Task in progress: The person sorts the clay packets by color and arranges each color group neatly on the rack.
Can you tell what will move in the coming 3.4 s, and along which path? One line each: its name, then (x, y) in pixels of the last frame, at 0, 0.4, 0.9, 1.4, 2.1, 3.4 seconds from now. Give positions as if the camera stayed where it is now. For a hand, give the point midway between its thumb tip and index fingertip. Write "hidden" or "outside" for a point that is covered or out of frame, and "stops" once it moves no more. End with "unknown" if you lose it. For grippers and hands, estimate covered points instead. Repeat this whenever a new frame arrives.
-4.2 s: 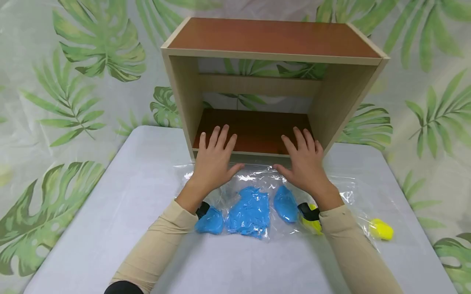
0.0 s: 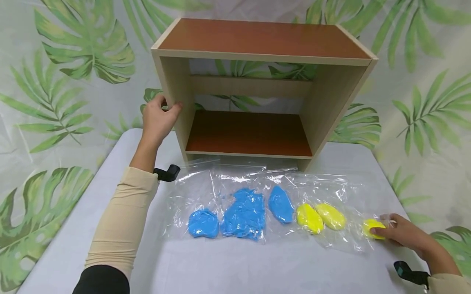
bag of yellow clay: (375, 229) (381, 231) (389, 225) (394, 217) (396, 192) (422, 127)
right hand: (379, 224) (379, 228) (387, 220) (392, 211) (395, 191) (420, 126)

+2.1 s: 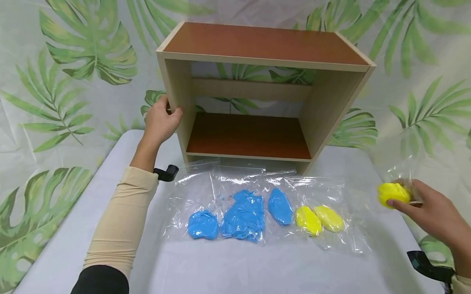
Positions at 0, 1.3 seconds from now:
bag of yellow clay: (393, 194) (417, 131)
right hand: (391, 193) (415, 130)

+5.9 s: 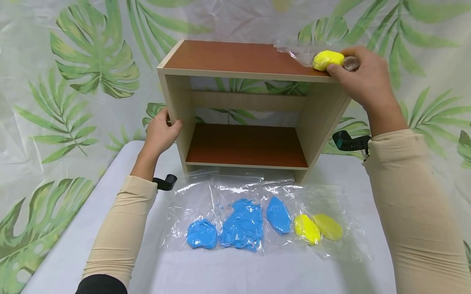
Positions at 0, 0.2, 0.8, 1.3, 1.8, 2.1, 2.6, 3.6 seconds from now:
right hand: (339, 60) (339, 60) (362, 61) (350, 123) (343, 180) (339, 203) (335, 218) (338, 220)

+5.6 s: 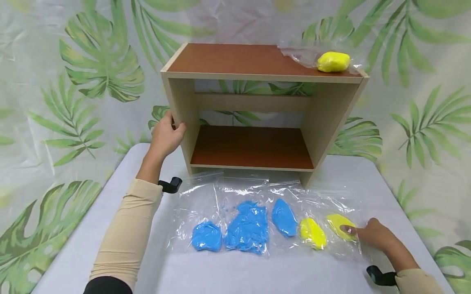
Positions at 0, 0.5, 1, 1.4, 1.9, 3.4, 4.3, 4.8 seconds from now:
bag of yellow clay: (342, 227) (342, 228) (343, 229) (350, 229) (378, 209) (360, 191) (359, 195) (348, 202)
right hand: (359, 228) (358, 227) (355, 226) (360, 226) (391, 209) (367, 195) (365, 199) (357, 206)

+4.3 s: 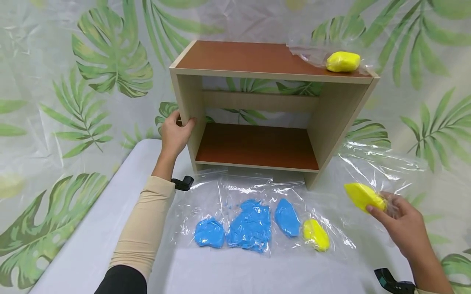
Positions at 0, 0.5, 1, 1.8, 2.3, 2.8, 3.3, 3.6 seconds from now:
bag of yellow clay: (365, 198) (354, 204) (338, 200) (276, 170) (254, 157) (243, 150) (261, 79) hidden
right hand: (371, 201) (362, 208) (346, 200) (289, 168) (269, 153) (261, 143) (281, 76) unknown

